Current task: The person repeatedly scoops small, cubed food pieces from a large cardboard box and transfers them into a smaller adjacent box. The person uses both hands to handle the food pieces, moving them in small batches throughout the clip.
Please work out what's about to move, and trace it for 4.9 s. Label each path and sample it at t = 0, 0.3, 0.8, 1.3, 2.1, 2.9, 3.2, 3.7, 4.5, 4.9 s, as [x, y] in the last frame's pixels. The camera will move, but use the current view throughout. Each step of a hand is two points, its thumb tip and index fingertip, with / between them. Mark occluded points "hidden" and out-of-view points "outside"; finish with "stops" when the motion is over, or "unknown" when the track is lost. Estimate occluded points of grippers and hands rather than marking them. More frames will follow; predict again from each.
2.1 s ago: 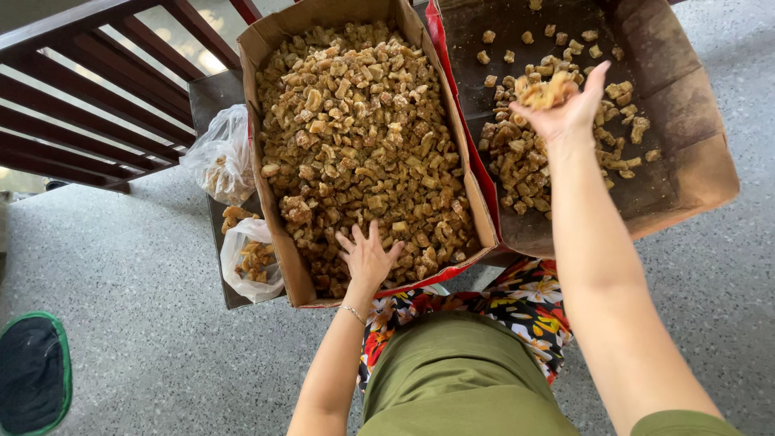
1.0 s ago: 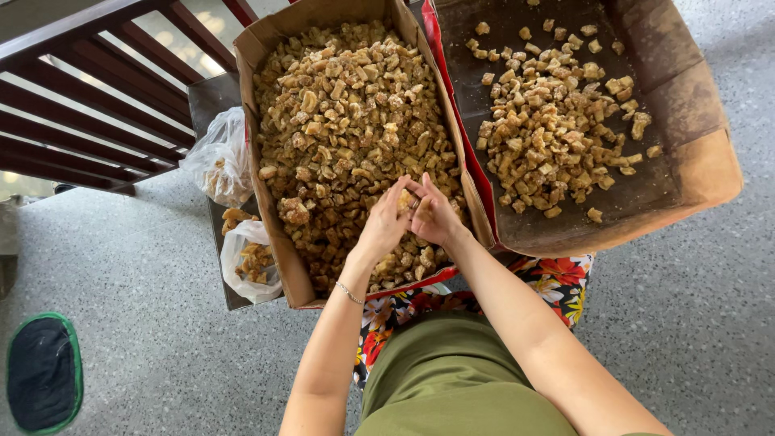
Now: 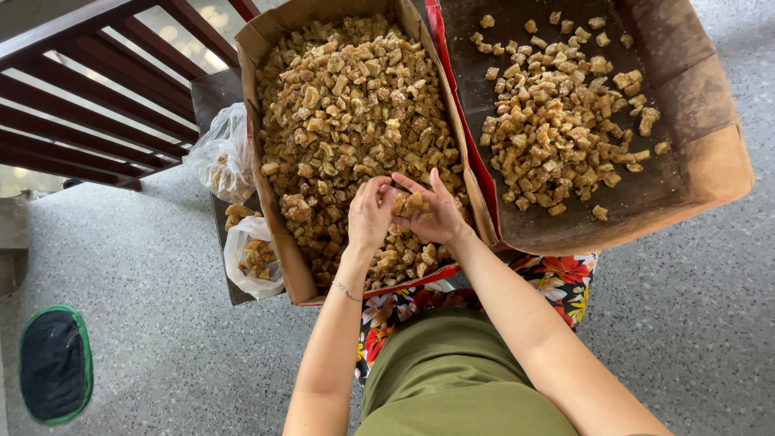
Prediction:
handful of golden food cubes: [409, 203] [418, 201] [407, 201] [404, 200] [423, 194] [425, 199] [436, 193] [421, 195] [421, 202] [420, 201]
left hand: [395, 192]/[391, 181] [409, 201]/[403, 186] [393, 190]/[390, 182] [391, 191]/[400, 193] [430, 216]/[430, 205] [410, 190]/[403, 162] [407, 230]/[400, 208] [372, 204]/[376, 198] [392, 192]/[393, 164] [378, 177]/[397, 185]
right hand: [438, 171]/[396, 179] [438, 166]/[394, 177] [413, 182]/[398, 184] [415, 183]/[403, 184] [450, 166]/[413, 166] [439, 170]/[407, 172] [449, 169]/[435, 168] [446, 162]/[414, 166] [440, 167]/[411, 169] [439, 167]/[410, 170]

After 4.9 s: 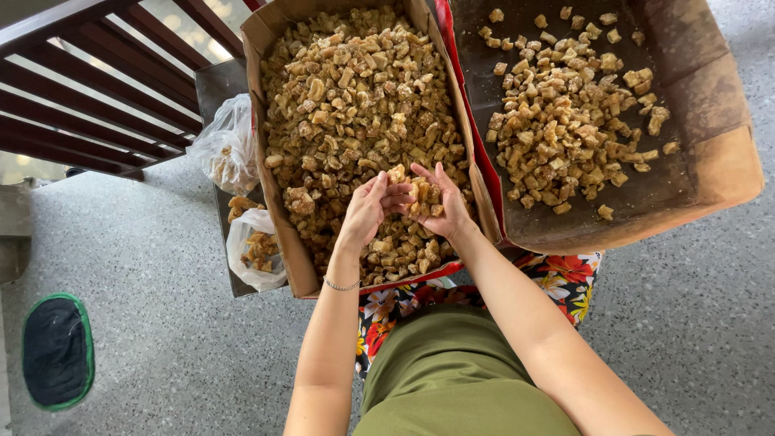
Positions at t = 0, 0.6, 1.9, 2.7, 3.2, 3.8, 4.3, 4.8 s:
left hand: [380, 173]/[399, 181] [401, 178]/[413, 171] [426, 185]/[428, 163] [397, 196]/[391, 177] [363, 215]/[372, 190] [398, 199]/[385, 167] [395, 174]/[400, 161] [384, 181]/[395, 176]
right hand: [442, 164]/[412, 167] [442, 164]/[408, 167] [600, 92]/[583, 101] [433, 170]/[430, 168] [430, 173]/[425, 172] [432, 162]/[400, 176] [433, 163]/[403, 168] [435, 163]/[407, 170]

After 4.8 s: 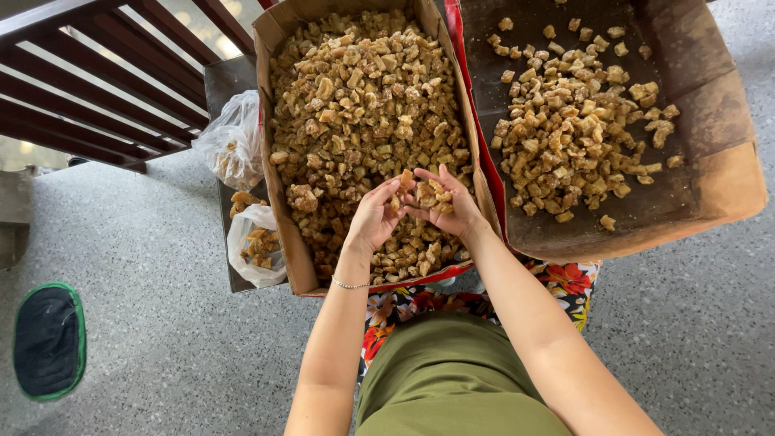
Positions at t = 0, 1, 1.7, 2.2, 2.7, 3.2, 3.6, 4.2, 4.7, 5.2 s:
handful of golden food cubes: [431, 196] [447, 190] [438, 191] [446, 189] [424, 198] [430, 200] [425, 199] [431, 196] [430, 197] [559, 111]
left hand: [394, 181]/[405, 177] [383, 231]/[384, 220] [372, 182]/[368, 164] [362, 207]/[357, 191] [418, 194]/[419, 180] [418, 198]/[422, 181] [410, 176]/[410, 159] [418, 197]/[425, 154] [367, 210]/[358, 185] [381, 228]/[370, 202]
right hand: [445, 167]/[417, 172] [452, 166]/[441, 166] [451, 162]/[425, 166] [464, 159]/[439, 164] [443, 167]/[410, 173] [446, 167]/[414, 167] [450, 167]/[415, 169] [453, 165]/[417, 168] [442, 168]/[422, 165] [608, 90]/[578, 89]

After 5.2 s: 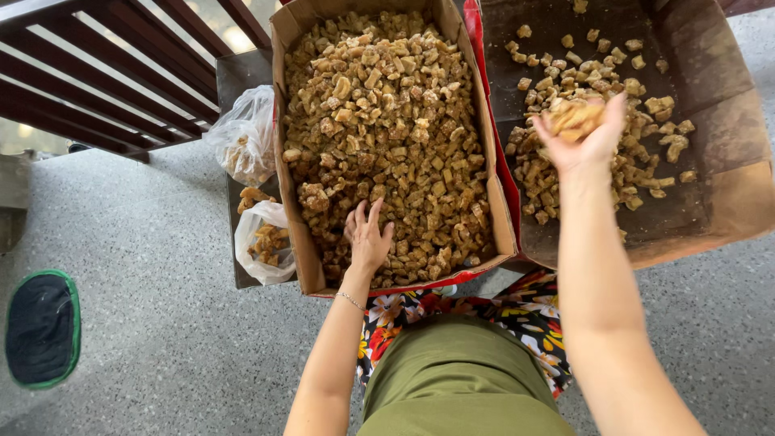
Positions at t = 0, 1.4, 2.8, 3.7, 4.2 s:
handful of golden food cubes: hidden [409, 199] [413, 205] [415, 209] [419, 212]
left hand: [390, 227]/[380, 201] [416, 211]/[396, 188] [397, 201]/[407, 194] [396, 204]/[399, 196] [406, 206]/[410, 202]
right hand: [625, 99]/[594, 97] [420, 197]/[422, 198] [406, 212]/[414, 195] [440, 192]/[427, 191] [434, 191]/[428, 192]

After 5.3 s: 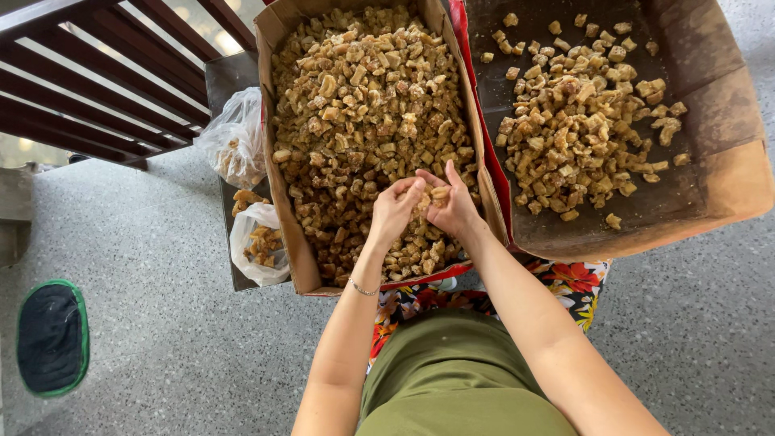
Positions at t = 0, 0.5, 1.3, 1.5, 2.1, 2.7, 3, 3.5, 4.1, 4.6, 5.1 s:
handful of golden food cubes: [434, 199] [407, 196] [414, 196] [415, 193] [406, 205] [413, 196] [406, 195] [414, 192] [414, 197] [433, 191] [425, 195]
left hand: [416, 182]/[416, 181] [385, 185]/[396, 172] [384, 184]/[391, 177] [391, 187]/[398, 180] [392, 189]/[399, 193] [408, 200]/[403, 180] [410, 202]/[397, 178] [393, 192]/[392, 185] [397, 190]/[404, 197] [416, 182]/[419, 182] [386, 180]/[405, 179]
right hand: [451, 159]/[419, 171] [431, 173]/[419, 171] [438, 172]/[426, 169] [445, 166]/[425, 167] [419, 182]/[409, 187] [428, 176]/[414, 177] [417, 187]/[408, 185] [430, 173]/[417, 177] [432, 178]/[417, 176] [450, 163]/[425, 168] [451, 172]/[423, 164]

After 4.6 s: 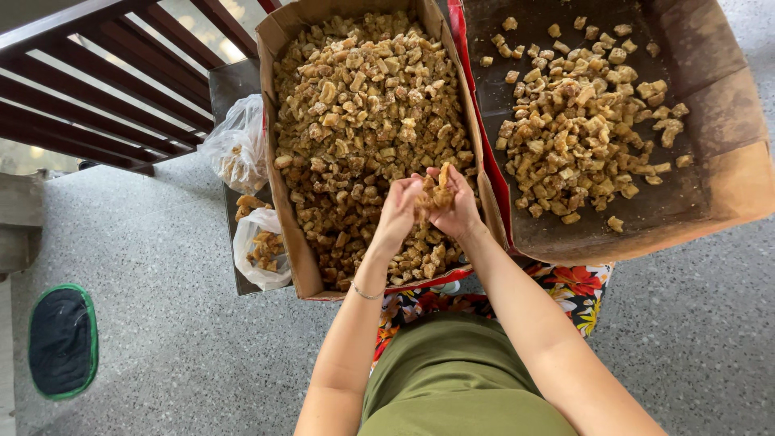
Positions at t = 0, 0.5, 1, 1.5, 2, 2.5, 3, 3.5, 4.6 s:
handful of golden food cubes: [435, 193] [427, 196] [421, 195] [411, 197] [414, 200] [416, 203] [432, 194] [434, 192] [426, 197]
left hand: [418, 183]/[421, 184] [388, 181]/[406, 180] [408, 190]/[399, 174] [417, 196]/[406, 176] [400, 192]/[402, 182] [413, 195]/[407, 184] [413, 187]/[416, 181] [411, 166]/[419, 163] [414, 187]/[416, 187]
right hand: [451, 165]/[427, 169] [453, 173]/[425, 165] [434, 172]/[416, 176] [420, 186]/[414, 189] [417, 192]/[410, 190] [414, 193]/[410, 192] [446, 166]/[423, 172] [463, 163]/[428, 163] [428, 184]/[425, 171]

